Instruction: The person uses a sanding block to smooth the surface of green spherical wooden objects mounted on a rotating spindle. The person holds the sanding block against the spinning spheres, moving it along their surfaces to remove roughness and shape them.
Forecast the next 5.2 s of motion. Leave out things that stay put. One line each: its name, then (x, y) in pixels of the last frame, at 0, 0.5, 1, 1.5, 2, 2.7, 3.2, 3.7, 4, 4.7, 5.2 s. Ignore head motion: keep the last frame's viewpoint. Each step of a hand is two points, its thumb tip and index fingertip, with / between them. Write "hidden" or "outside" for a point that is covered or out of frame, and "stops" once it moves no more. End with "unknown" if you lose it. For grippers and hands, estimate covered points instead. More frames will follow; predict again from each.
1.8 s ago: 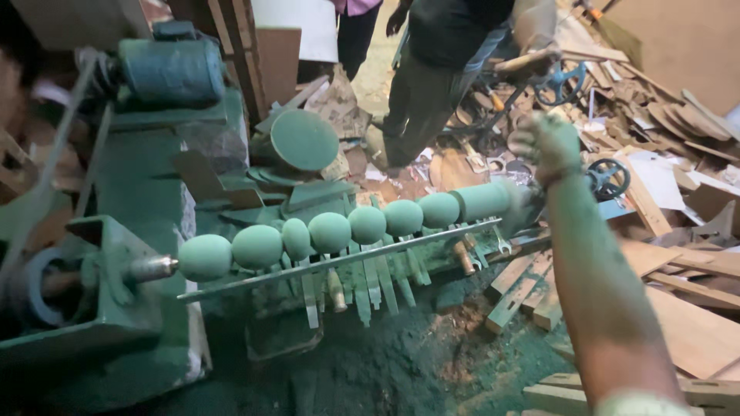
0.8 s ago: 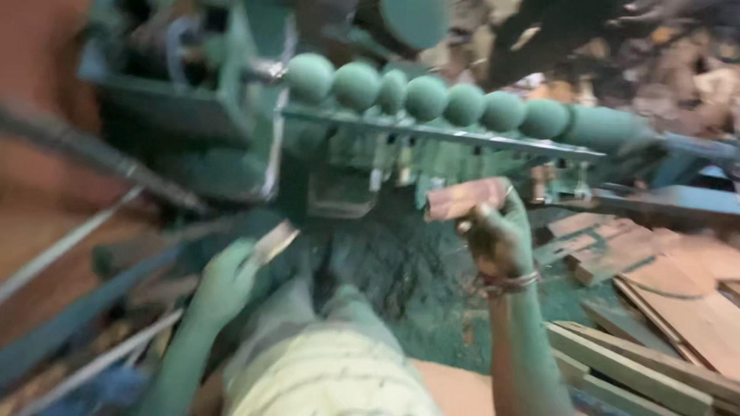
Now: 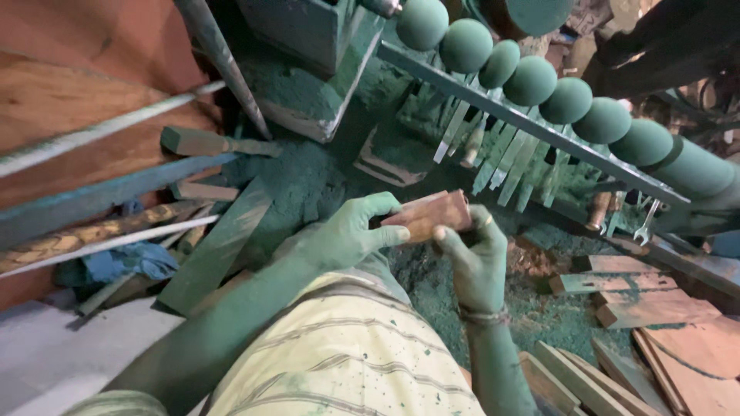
folded reddish sandpaper: (434, 216) (449, 235) (442, 230) (443, 230) (427, 227) (408, 239) (403, 248) (401, 243) (408, 246) (405, 250) (401, 243)
left hand: (404, 236)/(402, 228) (406, 258)/(404, 249) (410, 250)/(423, 225) (412, 254)/(416, 227) (392, 232)/(396, 222) (383, 236)/(389, 231) (386, 241)/(389, 232) (380, 239)/(385, 230) (383, 246)/(385, 234) (386, 251)/(390, 241) (373, 247)/(377, 232)
right hand: (439, 230)/(445, 222) (480, 234)/(448, 228) (442, 258)/(439, 234) (438, 247)/(440, 214) (431, 244)/(424, 211) (422, 253)/(422, 212) (408, 251)/(400, 238) (416, 251)/(408, 234) (417, 250)/(411, 234) (419, 249)/(410, 228) (417, 242)/(409, 223)

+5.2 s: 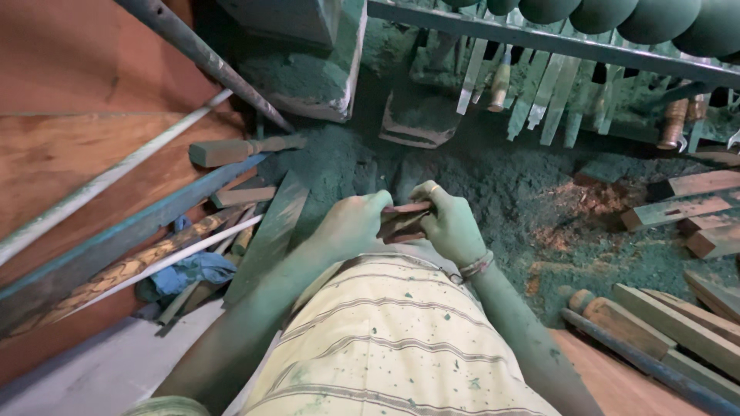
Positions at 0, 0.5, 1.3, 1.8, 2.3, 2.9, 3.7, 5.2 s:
folded reddish sandpaper: (405, 221) (414, 220) (415, 214) (412, 215) (402, 224) (413, 88) hidden outside
left hand: (383, 227)/(386, 211) (396, 234)/(392, 220) (394, 235)/(393, 228) (390, 221)/(383, 214) (389, 233)/(379, 213) (418, 79)/(401, 76) outside outside
right hand: (427, 215)/(414, 197) (424, 214)/(415, 206) (425, 209)/(419, 197) (431, 213)/(416, 206) (413, 227)/(413, 226) (435, 122)/(431, 105) (399, 42)/outside (411, 1)/outside

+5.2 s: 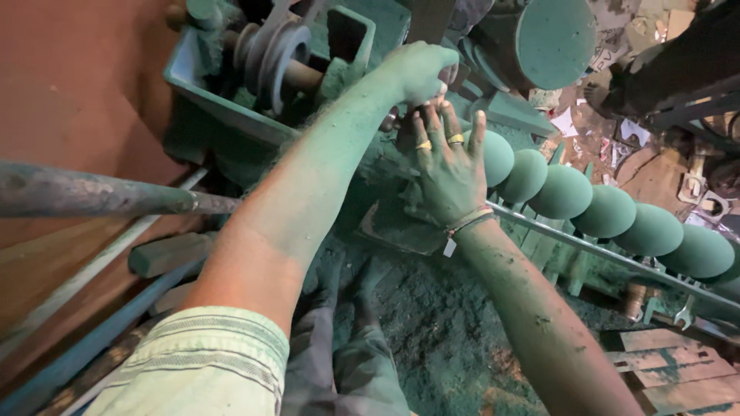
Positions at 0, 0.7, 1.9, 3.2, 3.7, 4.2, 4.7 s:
folded reddish sandpaper: (443, 83) hidden (437, 94) (462, 96) (445, 93) (456, 96) (452, 119)
left hand: (440, 90)/(447, 80) (476, 92)/(478, 84) (440, 95)/(446, 85) (458, 96)/(465, 90) (444, 98)/(449, 88) (451, 99)/(455, 92) (470, 98)/(472, 90)
right hand: (426, 156)/(419, 113) (452, 158)/(468, 124) (430, 156)/(423, 115) (444, 160)/(451, 117) (430, 156)/(422, 119) (442, 164)/(441, 121) (452, 155)/(462, 117)

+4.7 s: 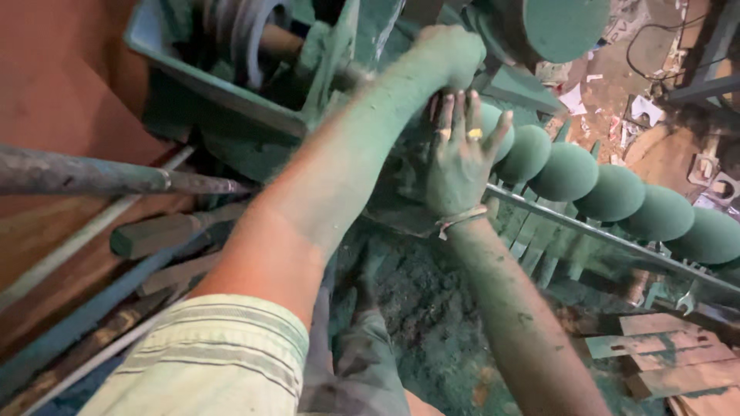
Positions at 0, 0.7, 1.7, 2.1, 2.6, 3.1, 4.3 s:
folded reddish sandpaper: (445, 98) (419, 82) (415, 300) (436, 243) (428, 237) (418, 56) (392, 114)
left hand: (466, 74)/(468, 66) (432, 42)/(426, 34) (439, 132)/(445, 90) (418, 294)/(441, 230) (418, 252)/(433, 225) (408, 64)/(423, 44) (394, 126)/(390, 108)
right hand: (444, 138)/(455, 96) (437, 132)/(421, 93) (436, 298)/(429, 290) (451, 234)/(450, 215) (443, 215)/(427, 214) (454, 226)/(459, 210) (451, 213)/(455, 203)

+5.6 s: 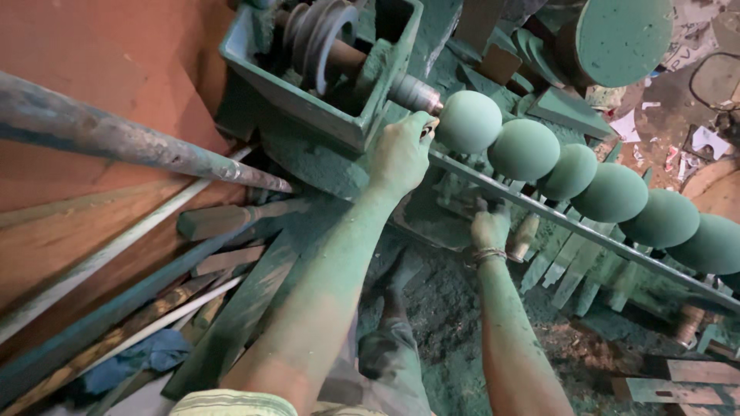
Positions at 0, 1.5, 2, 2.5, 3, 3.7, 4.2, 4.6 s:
folded reddish sandpaper: (429, 127) (424, 130) (430, 129) (386, 211) (406, 308) (420, 350) (399, 363) (388, 354)
left hand: (433, 129)/(436, 119) (432, 132)/(430, 121) (434, 138)/(433, 125) (376, 211)/(379, 198) (394, 306)/(399, 269) (403, 355)/(415, 313) (398, 367)/(407, 315) (376, 362)/(393, 305)
right hand: (481, 200)/(487, 190) (479, 198)/(483, 193) (475, 197)/(483, 191) (452, 243)/(457, 223) (430, 329)/(431, 291) (465, 366)/(437, 345) (438, 387)/(415, 364) (409, 380)/(417, 337)

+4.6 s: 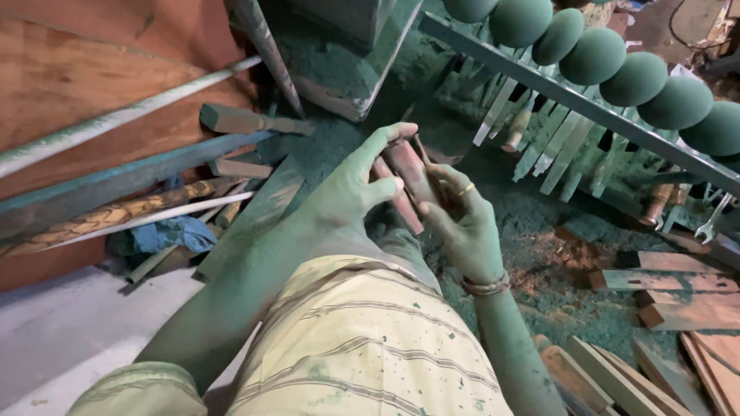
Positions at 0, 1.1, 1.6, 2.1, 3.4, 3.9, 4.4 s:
folded reddish sandpaper: (405, 183) (415, 189) (413, 210) (415, 222) (459, 217) (431, 241) (429, 229)
small folded sandpaper piece: hidden hidden hidden hidden (400, 194) (393, 205) (402, 217)
left hand: (394, 187)/(410, 135) (401, 196)/(401, 167) (399, 206)/(402, 183) (399, 220)/(412, 196) (382, 179)/(383, 175) (383, 199)/(391, 187) (398, 226)/(412, 207)
right hand: (422, 207)/(430, 170) (426, 224)/(426, 207) (417, 239)/(420, 209) (425, 248)/(426, 218) (466, 235)/(474, 214) (457, 243)/(454, 232) (453, 248)/(453, 235)

